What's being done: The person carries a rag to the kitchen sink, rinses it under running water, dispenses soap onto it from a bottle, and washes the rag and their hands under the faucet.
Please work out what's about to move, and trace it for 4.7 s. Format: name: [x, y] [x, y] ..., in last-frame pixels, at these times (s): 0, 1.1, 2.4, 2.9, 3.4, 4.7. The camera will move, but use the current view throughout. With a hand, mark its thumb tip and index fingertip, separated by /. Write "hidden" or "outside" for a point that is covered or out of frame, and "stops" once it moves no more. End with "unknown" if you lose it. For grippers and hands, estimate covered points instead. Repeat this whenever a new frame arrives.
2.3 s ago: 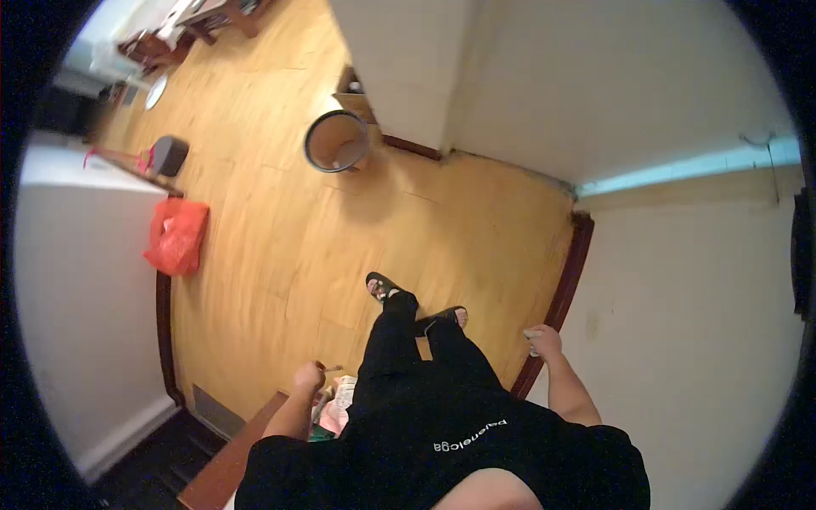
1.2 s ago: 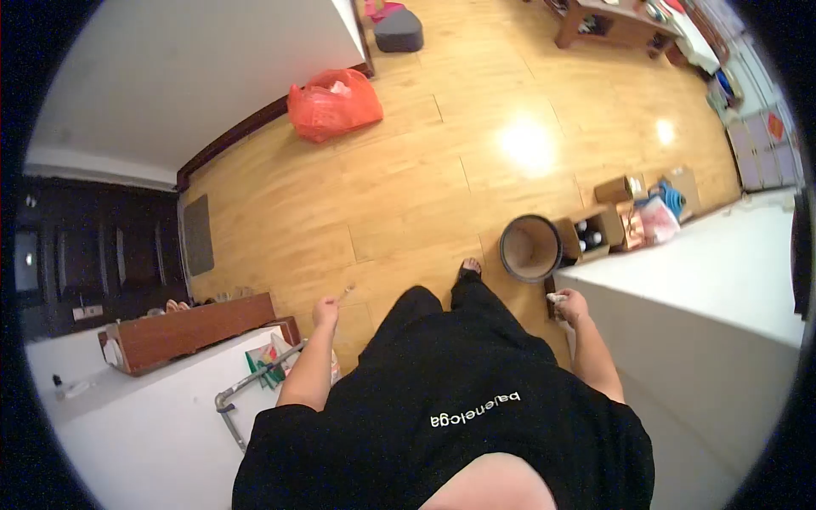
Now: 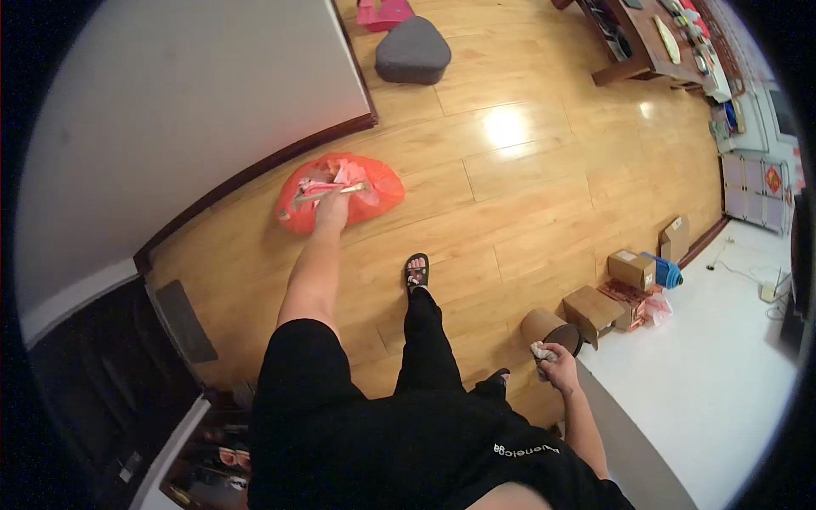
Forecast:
gray rag: [543, 353] [500, 476] [541, 499] [576, 490] [606, 464] [678, 398]
white door with metal handle: [634, 458] [634, 458] [670, 454] [674, 442] [679, 415] [660, 380]
left hand: [349, 194]/[346, 194] [515, 392]/[503, 392] [629, 493]/[631, 494] [642, 477]/[643, 480] [637, 457]/[638, 459] [667, 375]/[667, 370]
right hand: [544, 363]/[542, 352] [506, 471]/[509, 469] [545, 501]/[545, 497] [578, 490]/[579, 487] [608, 465]/[609, 461] [679, 399]/[680, 396]

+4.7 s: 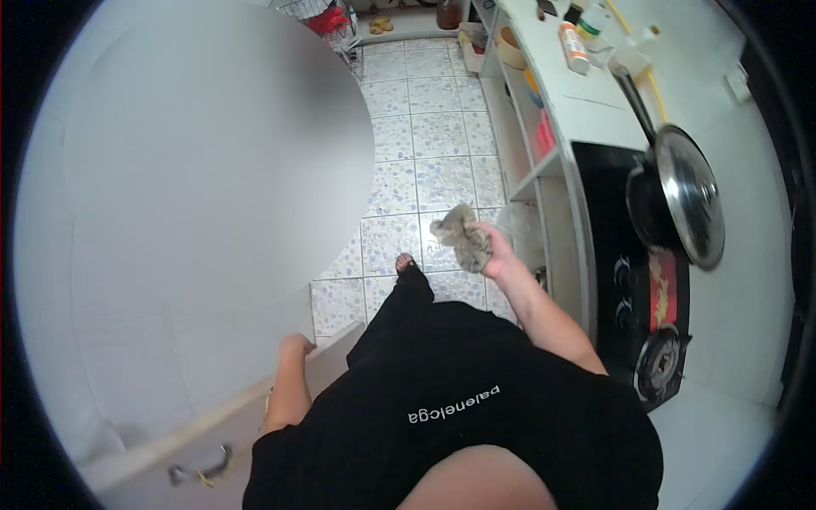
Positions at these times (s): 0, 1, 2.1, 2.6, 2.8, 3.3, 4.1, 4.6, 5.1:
gray rag: [464, 237] outside outside outside outside outside outside outside outside
left hand: [314, 349]/[302, 346] [349, 68]/[349, 72] outside outside outside outside outside outside outside
right hand: [473, 225]/[459, 227] outside outside outside outside outside outside outside outside

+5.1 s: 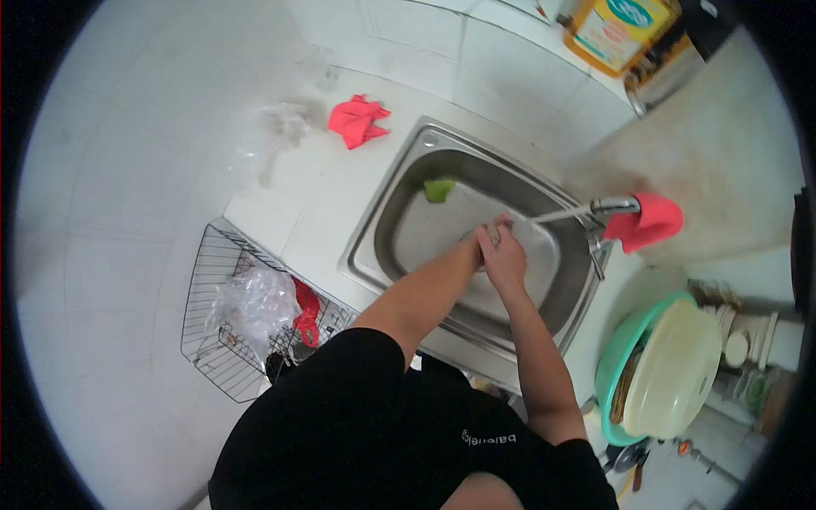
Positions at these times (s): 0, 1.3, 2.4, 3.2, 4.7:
gray rag: [492, 233] hidden hidden [514, 224] [487, 197]
left hand: [493, 205]/[509, 216] [498, 226]/[513, 237] [504, 218]/[512, 235] [512, 233]/[512, 216] [467, 202]/[465, 205]
right hand: [487, 226]/[500, 224] [503, 222]/[506, 229] [490, 221]/[493, 228] [515, 224]/[515, 220] [508, 206]/[504, 198]

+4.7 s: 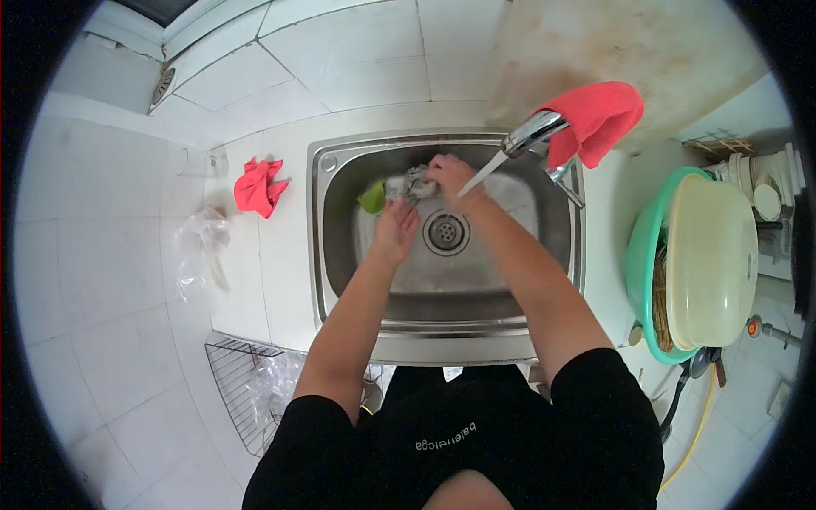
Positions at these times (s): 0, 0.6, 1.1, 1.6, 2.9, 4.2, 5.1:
gray rag: [413, 185] [484, 266] [425, 185] [382, 182] [457, 303] [509, 298] [492, 209]
left hand: [396, 202]/[401, 202] [399, 246]/[408, 240] [380, 254]/[391, 248] [376, 257]/[385, 252] [384, 262]/[391, 258] [433, 231]/[439, 225] [460, 197]/[463, 200]
right hand: [440, 180]/[432, 174] [487, 256]/[486, 246] [421, 185]/[434, 180] [396, 165]/[386, 153] [445, 327]/[450, 324] [563, 323]/[563, 311] [532, 202]/[533, 198]

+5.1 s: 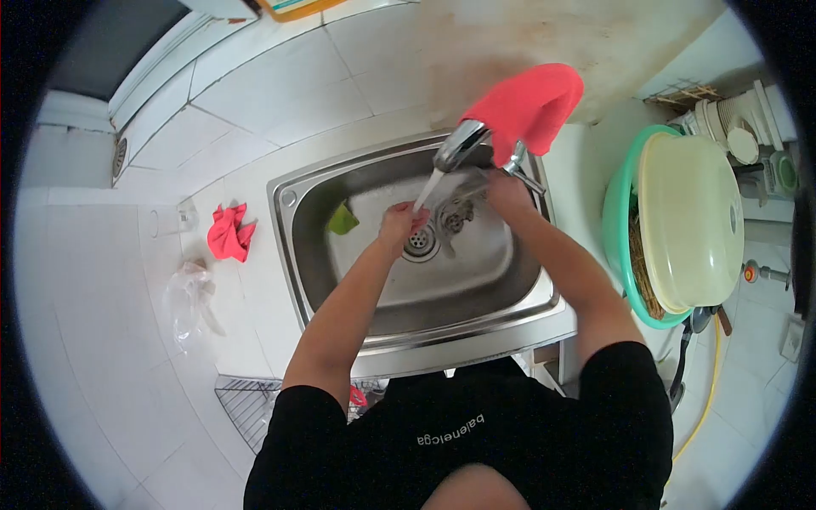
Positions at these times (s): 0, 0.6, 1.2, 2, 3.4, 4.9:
gray rag: [456, 209] [431, 246] [367, 234] [430, 232] [401, 222] [452, 202]
left hand: [420, 206]/[424, 207] [405, 220]/[413, 224] [355, 218]/[358, 227] [400, 224]/[407, 227] [374, 208]/[409, 208] [423, 206]/[422, 203]
right hand: [494, 194]/[496, 189] [420, 196]/[412, 200] [381, 253]/[374, 230] [440, 215]/[439, 216] [393, 220]/[404, 206] [494, 197]/[495, 188]

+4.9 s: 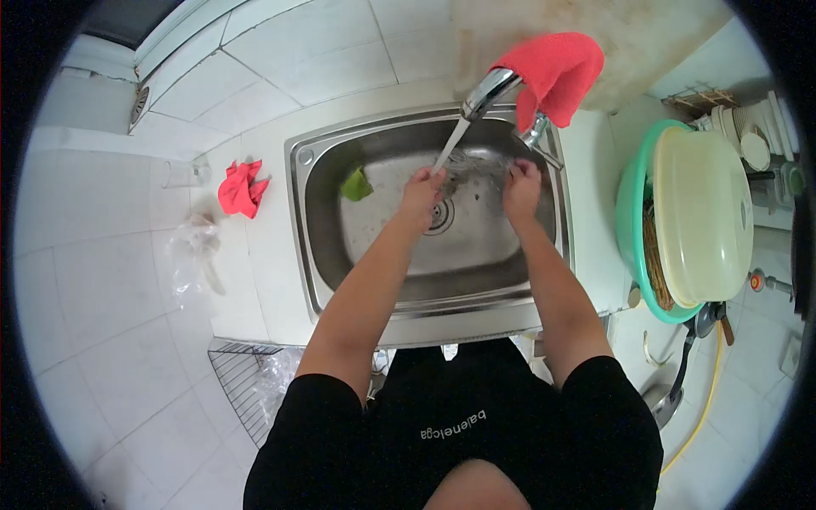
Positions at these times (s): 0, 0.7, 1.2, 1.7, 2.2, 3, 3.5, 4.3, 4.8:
gray rag: [469, 172] [398, 163] [424, 184] [415, 195] [418, 171] [440, 186] [476, 193] [429, 200] [428, 209]
left hand: [440, 173]/[439, 171] [386, 145]/[388, 141] [415, 184]/[412, 169] [366, 207]/[361, 202] [361, 148]/[372, 154] [370, 162]/[386, 166] [450, 157]/[465, 163] [413, 189]/[433, 194] [426, 180]/[438, 187]
right hand: [511, 172]/[513, 164] [412, 160]/[409, 157] [437, 175]/[441, 165] [459, 168]/[474, 160] [482, 145]/[473, 151] [510, 176]/[512, 170] [529, 230]/[537, 215] [379, 217]/[393, 212] [436, 156]/[423, 165]

